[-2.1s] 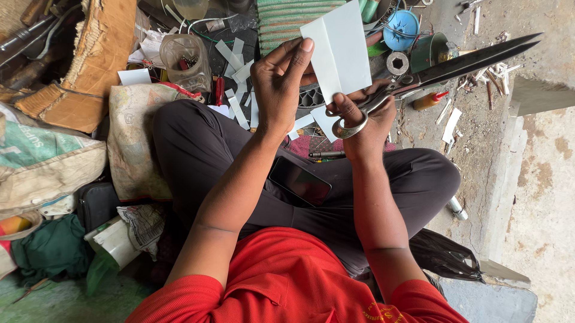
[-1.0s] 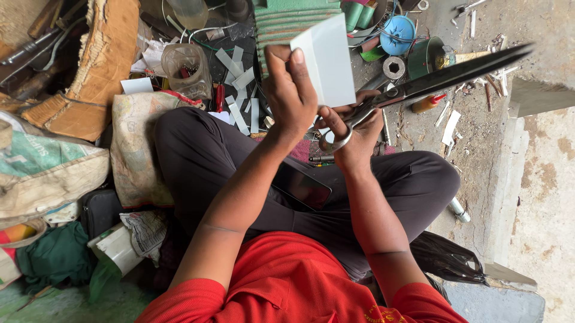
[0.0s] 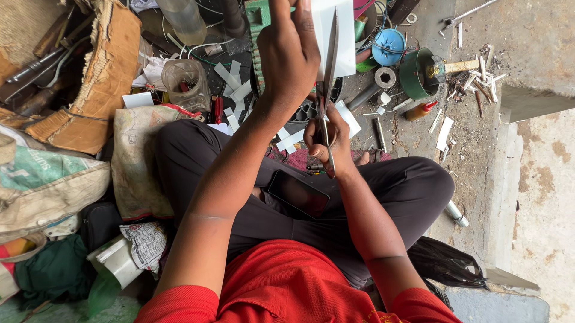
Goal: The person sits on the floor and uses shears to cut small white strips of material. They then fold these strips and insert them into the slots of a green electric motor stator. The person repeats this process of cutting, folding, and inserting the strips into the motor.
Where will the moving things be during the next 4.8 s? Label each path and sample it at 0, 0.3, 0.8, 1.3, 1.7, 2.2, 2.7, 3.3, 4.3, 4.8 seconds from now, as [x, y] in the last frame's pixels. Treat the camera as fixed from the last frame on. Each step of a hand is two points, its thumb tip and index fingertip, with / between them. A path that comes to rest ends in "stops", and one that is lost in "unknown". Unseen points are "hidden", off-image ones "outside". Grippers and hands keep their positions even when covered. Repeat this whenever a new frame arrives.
large metal shears: [325, 92] [324, 91] [322, 89] [332, 91] [336, 93] [343, 89] [354, 80] [360, 77] [363, 75] [455, 96]
white insulation sheet: [340, 40] [340, 41] [342, 37] [352, 42] [361, 55] [368, 61] [372, 69] [377, 70] [393, 100] [399, 111]
narrow white insulation strip: [320, 40] [320, 40] [321, 38] [330, 42] [336, 57] [343, 63] [345, 76] [348, 86] [346, 97] [295, 154]
left hand: [306, 8]/outside [307, 9]/outside [308, 8]/outside [318, 18]/[313, 12] [325, 36]/[320, 39] [334, 39]/[328, 44] [341, 50]/[334, 54] [344, 62]/[337, 66] [343, 75]/[338, 77] [309, 144]/[310, 132]
right hand: [314, 154]/[313, 95] [312, 154]/[311, 95] [311, 156]/[305, 99] [318, 162]/[312, 100] [322, 162]/[311, 110] [321, 157]/[316, 116] [321, 154]/[321, 106] [317, 141]/[324, 108] [333, 149]/[328, 102] [394, 132]/[424, 86]

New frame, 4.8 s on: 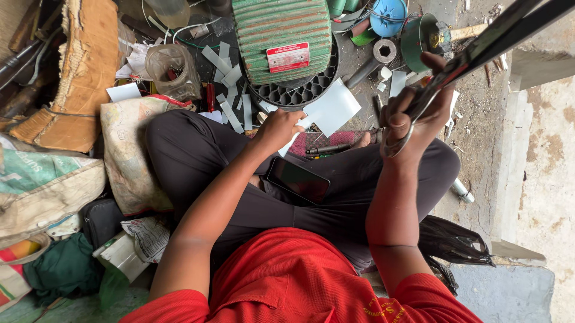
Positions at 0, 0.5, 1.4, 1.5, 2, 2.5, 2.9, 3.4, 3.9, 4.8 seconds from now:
large metal shears: [458, 68] [536, 87] [403, 86] [405, 84] [425, 84] [446, 65] [383, 35] [389, 34] [393, 53] [385, 59]
white insulation sheet: [398, 83] [398, 83] [398, 83] [398, 83] [409, 92] [377, 98] [308, 57] [313, 58] [318, 59] [318, 63]
narrow white insulation strip: [291, 139] [286, 131] [306, 127] [306, 126] [306, 129] [335, 104] [328, 67] [308, 66] stops
left hand: [305, 127]/[305, 114] [285, 121]/[290, 116] [310, 125]/[309, 117] [309, 129]/[310, 120] [306, 131]/[309, 118] [354, 108]/[351, 81] [296, 59]/[297, 59] [311, 71]/[308, 70] [306, 64]/[306, 60] [302, 62]/[304, 56]
right hand: [392, 113]/[424, 59] [508, 77]/[555, 72] [382, 102]/[410, 98] [383, 99]/[410, 97] [409, 106]/[424, 103] [388, 103]/[421, 87] [331, 81]/[355, 52] [332, 84]/[352, 80] [330, 93]/[354, 81] [323, 99]/[348, 85]

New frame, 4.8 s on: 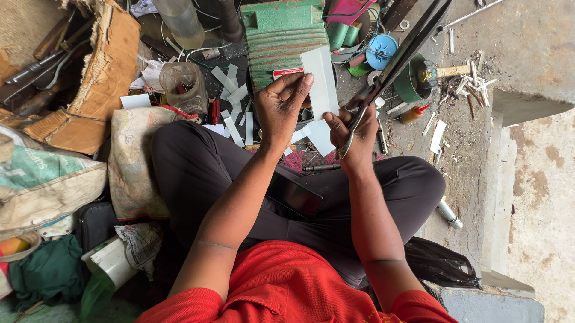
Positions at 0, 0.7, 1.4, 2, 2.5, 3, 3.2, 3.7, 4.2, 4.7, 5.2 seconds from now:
large metal shears: [382, 83] [378, 85] [321, 103] [322, 99] [320, 99] [320, 98] [317, 99] [322, 98] [327, 104] [333, 98] [338, 94]
white insulation sheet: [323, 81] [322, 85] [293, 40] [319, 50] [317, 53] [317, 52] [315, 52] [318, 56] [327, 64] [331, 72] [335, 77]
narrow white insulation strip: [316, 84] [315, 88] [285, 42] [314, 52] [314, 55] [313, 54] [311, 54] [314, 58] [323, 66] [327, 75] [332, 81]
left hand: [308, 80]/[310, 76] [305, 80]/[307, 78] [263, 12]/[258, 15] [301, 26]/[295, 21] [302, 29]/[296, 20] [300, 29]/[295, 22] [299, 28]/[292, 22] [302, 40]/[297, 42] [312, 51]/[307, 54] [318, 59]/[313, 63] [326, 64]/[320, 66]
right hand: [325, 115]/[348, 104] [322, 119]/[345, 108] [305, 155]/[307, 109] [305, 151]/[307, 106] [305, 151]/[306, 109] [308, 152]/[306, 110] [307, 155]/[304, 112] [310, 160]/[304, 115] [313, 160]/[308, 121] [313, 154]/[310, 127] [316, 152]/[316, 131]

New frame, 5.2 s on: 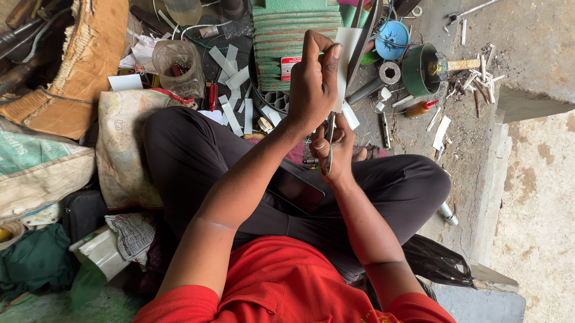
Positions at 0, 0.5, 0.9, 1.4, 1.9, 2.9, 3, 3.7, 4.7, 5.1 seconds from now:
large metal shears: [346, 83] [353, 82] [356, 81] [359, 81] [363, 82] [493, 145] [489, 175] hidden hidden hidden
white insulation sheet: [346, 65] [349, 71] [351, 75] [352, 80] [353, 87] [289, 128] [290, 124] hidden hidden hidden
narrow white insulation strip: [342, 69] [346, 76] [348, 79] [349, 84] [350, 93] [283, 137] [281, 136] [296, 131] [335, 131] [336, 130]
left hand: [337, 49]/[330, 51] [339, 55]/[333, 57] [341, 59]/[336, 61] [345, 66]/[339, 70] [347, 74]/[339, 77] [284, 131]/[290, 118] [284, 131]/[289, 115] [292, 126]/[291, 125] [339, 107]/[339, 98] [340, 114]/[341, 101]
right hand: [320, 146]/[319, 121] [327, 145]/[321, 111] [332, 143]/[327, 102] [333, 145]/[328, 104] [340, 143]/[332, 104] [448, 161]/[486, 155] [458, 188]/[486, 185] [453, 183]/[459, 178] [344, 111]/[351, 102] [349, 109]/[355, 104]

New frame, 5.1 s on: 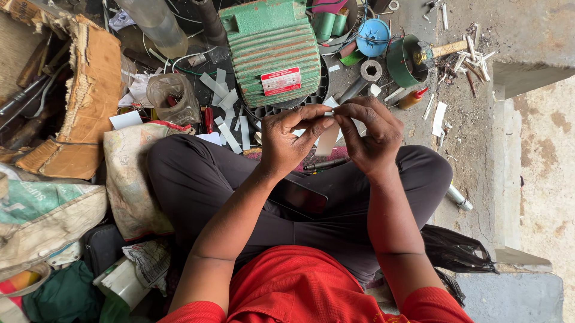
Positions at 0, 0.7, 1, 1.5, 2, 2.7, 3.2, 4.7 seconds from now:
narrow white insulation strip: [327, 136] [323, 121] [313, 109] [311, 112] [311, 110] [318, 112] [304, 102] [313, 131]
left hand: [328, 121]/[327, 109] [315, 102]/[315, 94] [308, 90]/[308, 83] [305, 88]/[305, 81] [305, 99]/[305, 91] [300, 102]/[298, 89] [293, 98]/[295, 94] [310, 109]/[310, 98]
right hand: [336, 114]/[340, 110] [325, 100]/[329, 96] [315, 91]/[317, 86] [319, 89]/[324, 85] [315, 99]/[316, 92] [332, 97]/[335, 95] [337, 91]/[342, 91] [324, 110]/[322, 104]

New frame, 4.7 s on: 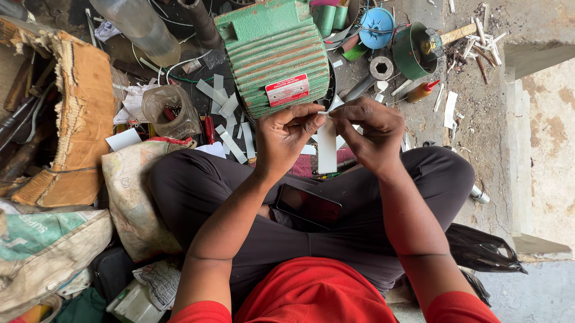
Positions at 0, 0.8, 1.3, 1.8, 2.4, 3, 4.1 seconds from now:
narrow white insulation strip: [327, 144] [330, 141] [331, 134] [335, 134] [335, 144] [339, 121] [331, 123]
left hand: [322, 120]/[321, 108] [323, 121]/[321, 114] [325, 118]/[323, 111] [328, 121]/[325, 114] [315, 125]/[314, 118] [331, 117]/[331, 109] [320, 123]/[317, 115]
right hand: [338, 120]/[335, 115] [331, 122]/[335, 112] [333, 113]/[336, 111] [333, 116]/[337, 115] [386, 94]/[381, 96] [342, 116]/[350, 110] [378, 110]/[378, 101]

